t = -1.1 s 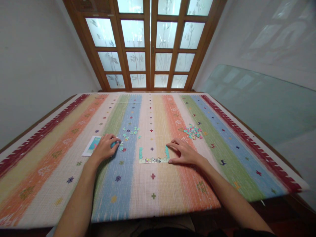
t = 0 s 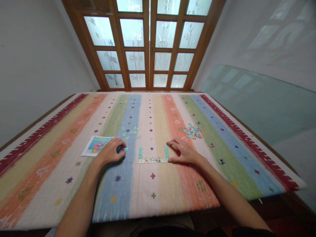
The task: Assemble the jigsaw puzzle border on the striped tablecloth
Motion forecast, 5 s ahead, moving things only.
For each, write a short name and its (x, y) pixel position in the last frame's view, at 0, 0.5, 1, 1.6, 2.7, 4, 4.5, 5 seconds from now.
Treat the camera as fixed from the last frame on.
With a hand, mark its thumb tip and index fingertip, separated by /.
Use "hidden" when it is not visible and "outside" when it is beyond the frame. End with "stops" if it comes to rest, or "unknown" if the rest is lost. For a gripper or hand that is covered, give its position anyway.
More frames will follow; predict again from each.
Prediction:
turquoise puzzle edge piece: (126, 149) (136, 150) (147, 150) (155, 154) (166, 144) stops
left hand: (123, 152)/(124, 149) (125, 150)/(125, 151) (146, 151)/(145, 151) (155, 155)/(154, 155) (142, 150)/(143, 149) (130, 142)/(130, 141) (131, 143)/(130, 137) (134, 141)/(134, 137)
right hand: (169, 161)/(166, 146) (169, 161)/(166, 146) (166, 160)/(162, 149) (164, 164)/(156, 158) (170, 147)/(164, 145) (167, 152)/(163, 147) (167, 153)/(164, 147) (167, 152)/(164, 143)

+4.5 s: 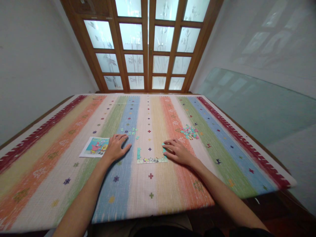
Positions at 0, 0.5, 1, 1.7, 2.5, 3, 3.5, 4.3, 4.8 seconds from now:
turquoise puzzle edge piece: hidden hidden (131, 141) (132, 142) (136, 144) (138, 145) stops
left hand: (129, 144)/(129, 138) (132, 142)/(132, 138) (132, 144)/(133, 143) (131, 143)/(131, 143) (135, 145)/(134, 144) (137, 145)/(137, 145) (138, 145)/(139, 146) (138, 145)/(139, 146) (141, 152)/(139, 146)

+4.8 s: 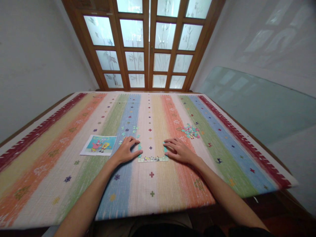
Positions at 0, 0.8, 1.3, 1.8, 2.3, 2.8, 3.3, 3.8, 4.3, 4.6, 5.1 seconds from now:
turquoise and white puzzle piece: hidden hidden hidden hidden (132, 135) (133, 137) (140, 141) (143, 144) stops
left hand: (141, 151)/(140, 145) (141, 152)/(140, 146) (138, 146)/(138, 142) (136, 140)/(136, 136) (134, 140)/(134, 136) (133, 140)/(134, 140) (138, 140)/(138, 141) (139, 143)/(141, 142) (142, 150)/(143, 147) (141, 151)/(143, 147) (139, 151)/(142, 146)

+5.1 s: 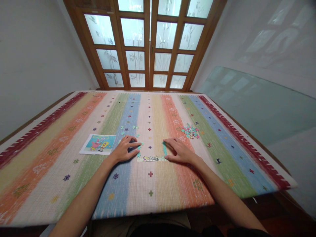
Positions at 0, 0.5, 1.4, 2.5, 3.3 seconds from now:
left hand: (138, 150)/(141, 145) (139, 152)/(141, 144) (140, 157)/(143, 147) (125, 145)/(127, 136) (121, 142)/(121, 143)

